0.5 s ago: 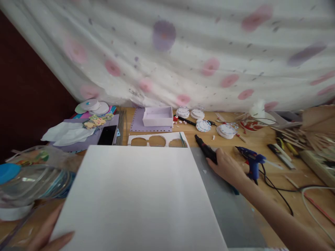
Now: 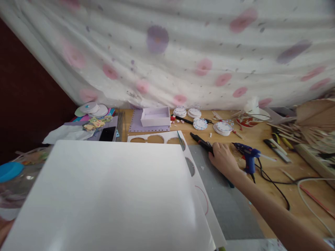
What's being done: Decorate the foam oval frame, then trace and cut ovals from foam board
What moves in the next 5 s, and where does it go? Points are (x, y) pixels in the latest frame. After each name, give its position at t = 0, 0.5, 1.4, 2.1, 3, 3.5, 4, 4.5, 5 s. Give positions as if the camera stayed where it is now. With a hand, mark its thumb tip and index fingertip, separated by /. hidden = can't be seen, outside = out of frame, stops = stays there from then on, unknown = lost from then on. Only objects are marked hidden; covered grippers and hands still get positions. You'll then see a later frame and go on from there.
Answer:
large white foam board: hidden (168, 196) (184, 193) (184, 201) (184, 188) (187, 188) (187, 197) stops
black marker with red end: (208, 148) (216, 150) (223, 165) (195, 127) (212, 157) (211, 162) (202, 178) (202, 189) (207, 208)
black marker cap: hidden hidden (205, 179) hidden (194, 163) (190, 159) (169, 180) (170, 190) (174, 209)
teal tweezers: (181, 139) (181, 139) (181, 139) (193, 127) (199, 137) stops
right hand: (212, 152)/(212, 152) (211, 150)/(219, 149) (217, 158)/(211, 169) (192, 133)/(193, 134) (207, 149)/(201, 157) (204, 160)/(201, 158) (189, 183)/(188, 181) (183, 196)/(183, 187) (179, 211)/(184, 210)

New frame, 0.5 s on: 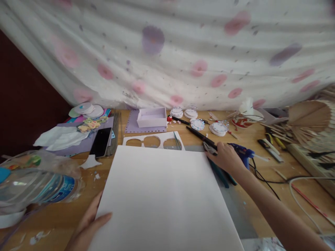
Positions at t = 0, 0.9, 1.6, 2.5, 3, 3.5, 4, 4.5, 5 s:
large white foam board: (163, 199) (180, 195) (180, 203) (179, 190) (182, 190) (180, 200) stops
black marker with red end: (212, 151) (217, 166) (191, 127) (207, 158) (206, 163) (196, 180) (196, 191) (201, 211) (249, 199)
black marker cap: hidden (200, 180) hidden (190, 164) (186, 160) (164, 183) (164, 193) (168, 212) (135, 187)
teal tweezers: (177, 141) (177, 141) (189, 128) (195, 138) stops
left hand: (111, 206)/(106, 186) (135, 208)/(126, 192) (130, 216)/(124, 202) (170, 194)/(171, 167) (174, 192)/(174, 165) (169, 183)/(166, 190) (164, 189)/(162, 204) (180, 221)/(173, 227) (139, 199)/(138, 187)
right hand: (206, 151)/(215, 150) (212, 159)/(206, 170) (188, 133)/(189, 135) (202, 150)/(197, 158) (199, 161)/(196, 159) (183, 186)/(182, 184) (177, 200)/(177, 190) (173, 215)/(179, 213) (222, 191)/(219, 182)

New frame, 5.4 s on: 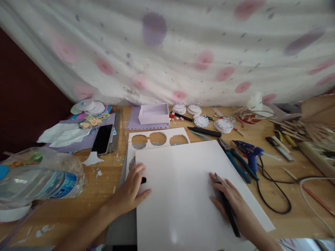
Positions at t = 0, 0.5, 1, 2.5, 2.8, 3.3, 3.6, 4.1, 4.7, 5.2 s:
large white foam board: (189, 192) (192, 194) (188, 191) (185, 179) stops
black marker with red end: (227, 205) (229, 209) (230, 177) (168, 151) (167, 152) (164, 153) (161, 155) stops
black marker cap: (143, 180) (145, 177) (199, 217) hidden hidden hidden hidden hidden hidden hidden
left hand: (147, 188)/(145, 182) (149, 182)/(148, 180) (202, 225)/(194, 206) (192, 206)/(190, 210) (193, 207)/(190, 212) (196, 214)/(194, 215) (196, 215)/(193, 215) (197, 213)/(194, 212) (196, 212)/(193, 208) (195, 211)/(189, 211)
right hand: (214, 198)/(212, 189) (217, 200)/(215, 191) (205, 164)/(201, 154) (155, 147)/(161, 152) (155, 148)/(161, 152) (152, 148)/(158, 152) (149, 150)/(156, 153) (146, 154)/(153, 156) (147, 161)/(154, 160) (151, 165)/(157, 162)

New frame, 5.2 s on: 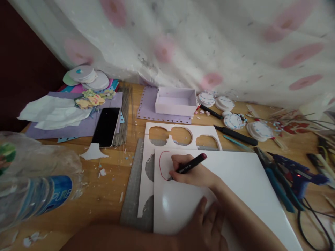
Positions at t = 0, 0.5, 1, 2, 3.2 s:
black marker with red end: (189, 165) (195, 159) (203, 148) (202, 147) (240, 154)
left hand: (223, 240)/(215, 238) (225, 241)/(215, 240) (224, 241)/(216, 239) (226, 242)/(216, 239) (218, 248)/(211, 234)
right hand: (173, 175)/(182, 173) (184, 170)/(191, 167) (189, 157)/(197, 156) (183, 145)/(192, 149) (220, 141)/(221, 145)

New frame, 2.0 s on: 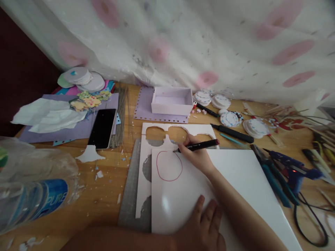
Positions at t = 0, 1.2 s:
black marker with red end: (198, 146) (235, 152)
left hand: (223, 239)/(213, 237) (215, 246)/(209, 232)
right hand: (179, 144)/(188, 149) (215, 139)/(217, 143)

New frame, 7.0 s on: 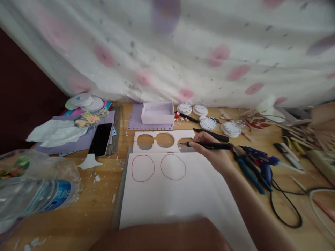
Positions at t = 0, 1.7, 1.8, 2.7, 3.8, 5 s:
black marker with red end: (209, 145) (213, 242) (208, 203) (193, 215) (156, 137) (156, 137)
black marker cap: hidden (184, 238) (175, 204) (165, 212) (144, 136) (144, 136)
black utility knife: (213, 135) (213, 135) (213, 135) (213, 135) (207, 133) (203, 166)
left hand: outside (190, 236)/(179, 241) (189, 218)/(176, 227) (180, 173)/(204, 183) (182, 207)/(185, 173) (208, 248)/(214, 206)
right hand: (191, 142)/(196, 144) (214, 218)/(205, 230) (221, 208)/(205, 212) (204, 223)/(193, 213) (211, 134)/(211, 133) (210, 168)/(203, 155)

